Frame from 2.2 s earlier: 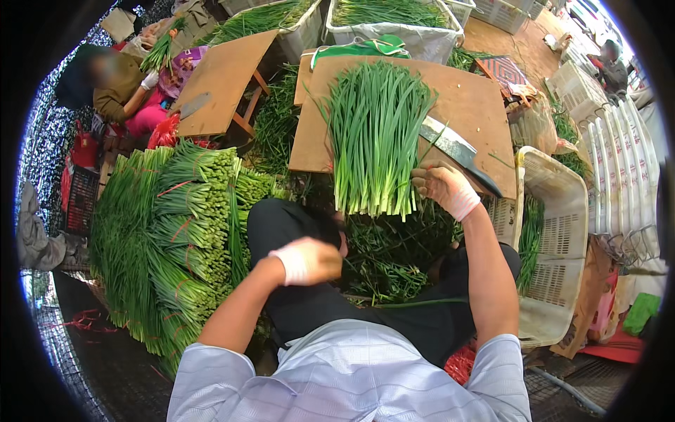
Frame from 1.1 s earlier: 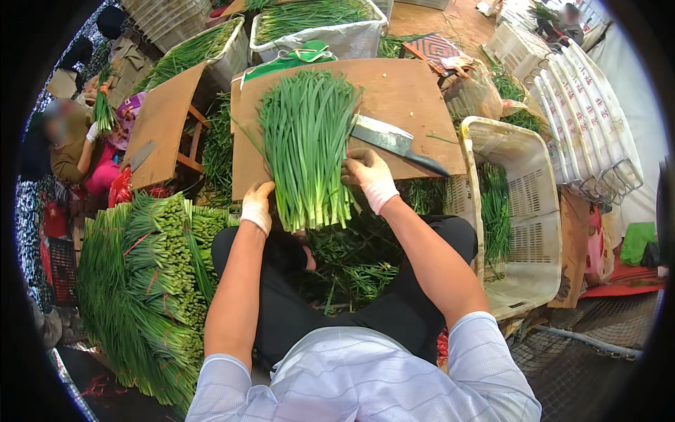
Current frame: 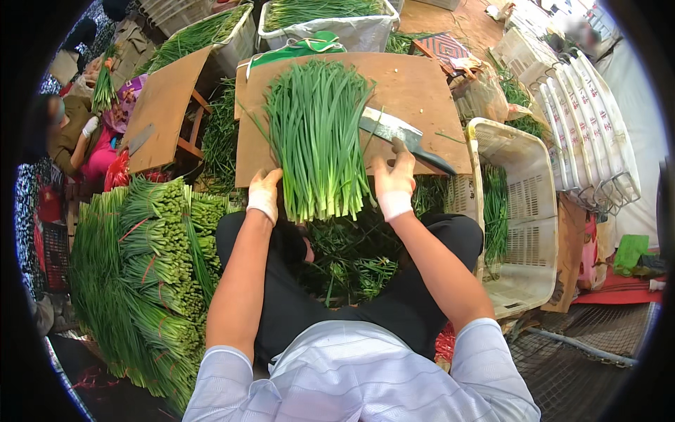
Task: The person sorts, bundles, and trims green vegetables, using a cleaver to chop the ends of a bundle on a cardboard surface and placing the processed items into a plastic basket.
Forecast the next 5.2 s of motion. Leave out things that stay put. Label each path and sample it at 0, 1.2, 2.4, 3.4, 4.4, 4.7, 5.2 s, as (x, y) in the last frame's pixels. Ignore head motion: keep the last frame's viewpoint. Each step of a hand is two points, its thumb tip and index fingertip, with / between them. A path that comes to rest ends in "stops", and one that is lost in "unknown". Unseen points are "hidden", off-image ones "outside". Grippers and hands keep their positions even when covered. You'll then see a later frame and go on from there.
small bunch of loose green chives: hidden hidden (404, 89) (421, 103) stops
left hand: (279, 168)/(278, 166) (340, 174)/(295, 165) (308, 180)/(282, 174) (341, 175)/(290, 162) (289, 156)/(295, 161) (288, 165)/(287, 164) (282, 171)/(281, 167)
right hand: (364, 162)/(389, 140) (356, 161)/(383, 121) (390, 104)/(390, 98) (386, 109)/(376, 117) (336, 201)/(346, 211) (337, 199)/(357, 212) (405, 170)/(403, 163)

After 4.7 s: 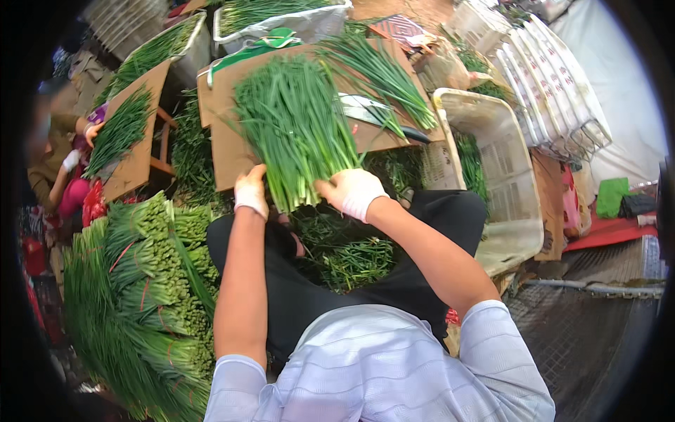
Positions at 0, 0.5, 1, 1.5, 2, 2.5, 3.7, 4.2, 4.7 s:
small bunch of loose green chives: (385, 79) (385, 79) (374, 70) (382, 72) (385, 77) (375, 72) (386, 82) stops
left hand: (262, 166)/(260, 166) (257, 173)/(255, 170) (258, 177)/(258, 175) (262, 176)/(262, 176) (263, 178)/(263, 179) (261, 174)/(262, 176) (252, 179)/(248, 175) (247, 183)/(245, 177) (247, 185)/(241, 185)
right hand: (320, 187)/(340, 196) (378, 148)/(375, 141) (385, 110)/(402, 102) (403, 110)/(411, 107) (339, 104)/(348, 103) (387, 84)/(382, 84) (366, 169)/(366, 171) (355, 155)/(352, 148) (353, 151)/(356, 146)

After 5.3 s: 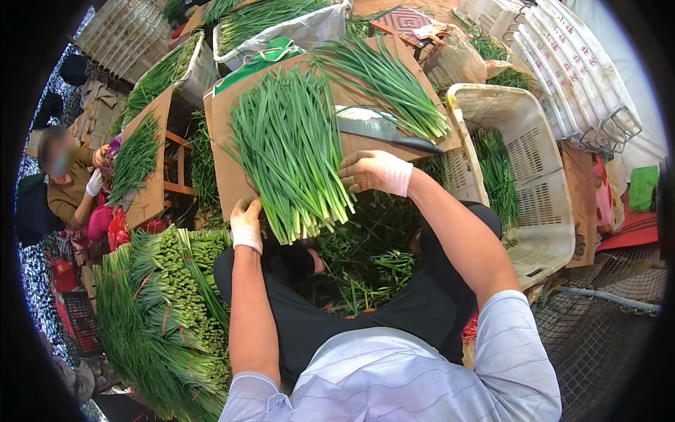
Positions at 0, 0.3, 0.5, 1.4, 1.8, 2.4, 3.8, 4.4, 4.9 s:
large bundle of green chives: (290, 153) (291, 153) (288, 151) (277, 133) (278, 137) stops
left hand: (257, 197)/(257, 196) (254, 191)/(259, 193) (256, 182)/(263, 182) (276, 172)/(271, 172) (266, 176)/(270, 176) (269, 176)/(271, 175) (264, 179)/(268, 178) stops
right hand: (351, 164)/(343, 165) (344, 154)/(343, 153) (323, 158)/(324, 157) (265, 169)/(270, 164) (271, 177)/(277, 170) (271, 175)/(277, 169) (278, 173)/(283, 170) stops

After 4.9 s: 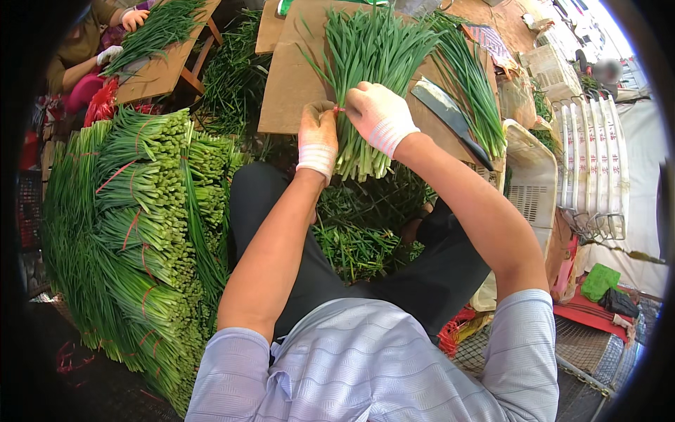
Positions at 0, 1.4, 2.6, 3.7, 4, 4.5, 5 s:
large bundle of green chives: (369, 79) (387, 72) (385, 80) (383, 41) (367, 20) (383, 70) (400, 68)
red tie string: (340, 109) hidden (373, 115) hidden hidden (328, 90) hidden
left hand: (329, 108)/(332, 106) (349, 101)/(340, 97) (373, 124)/(332, 96) (351, 82)/(364, 74) (352, 68)/(345, 49) (310, 42)/(310, 39) (328, 104)/(325, 75)
right hand: (350, 110)/(356, 106) (357, 107)/(360, 97) (417, 110)/(409, 110) (360, 109)/(369, 76) (351, 80)/(382, 62) (365, 116)/(366, 108) (337, 61)/(338, 64)

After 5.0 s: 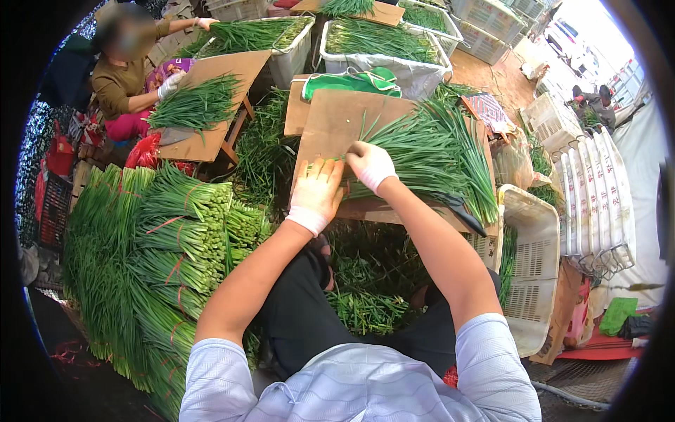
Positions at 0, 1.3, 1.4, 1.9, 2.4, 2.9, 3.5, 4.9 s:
large bundle of green chives: (399, 156) (402, 158) (403, 153) (392, 142) (328, 131) (319, 173) (306, 154) (312, 151)
black-handled cleaver: (459, 211) (459, 211) (459, 211) (459, 211) (454, 193) (445, 189) (415, 183) (415, 169)
red tie string: hidden (350, 173) (349, 173) (343, 176) (338, 179) hidden hidden hidden
left hand: (342, 190)/(339, 166) (342, 191)/(329, 166) (342, 189)/(333, 173) (329, 187)/(317, 167) (345, 181)/(348, 181) (374, 200)/(377, 157) (374, 185)/(370, 156) (376, 185)/(371, 157)
right hand: (349, 153)/(350, 154) (356, 169)/(351, 169) (341, 145)/(335, 148) (336, 173)/(337, 173) (454, 219)/(456, 207) (437, 223)/(436, 205) (390, 228)/(399, 208) (393, 199)/(394, 199)

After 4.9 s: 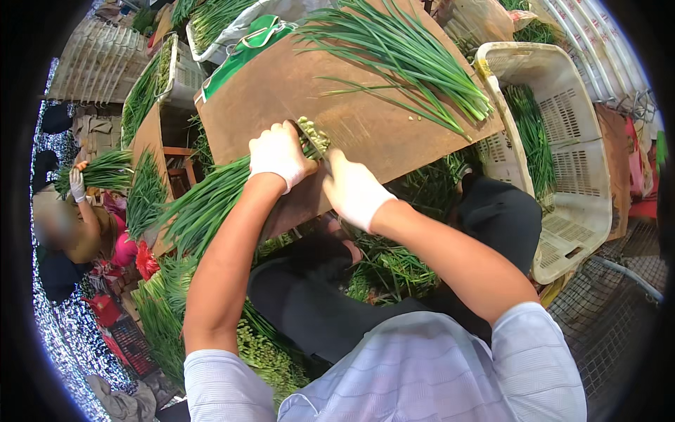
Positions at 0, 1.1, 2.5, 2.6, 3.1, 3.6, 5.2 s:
large bundle of green chives: (224, 192) (151, 234) (230, 365) (229, 360) (211, 389) (214, 381) hidden
black-handled cleaver: (312, 146) (329, 184) (350, 113) (354, 113) (349, 126) (331, 138) (339, 133)
red tie string: hidden hidden (232, 398) (229, 392) (226, 421) (229, 417) hidden
left hand: (312, 165)/(288, 137) (162, 238)/(123, 220) (229, 407)/(223, 393) (228, 402)/(223, 388) outside/(217, 412) (225, 400)/(222, 403) unknown
right hand: (331, 178)/(337, 171) (384, 163)/(367, 148) (395, 115)/(375, 89) (396, 113)/(377, 88) (403, 128)/(384, 102) (400, 152)/(375, 130) (469, 178)/(473, 144)

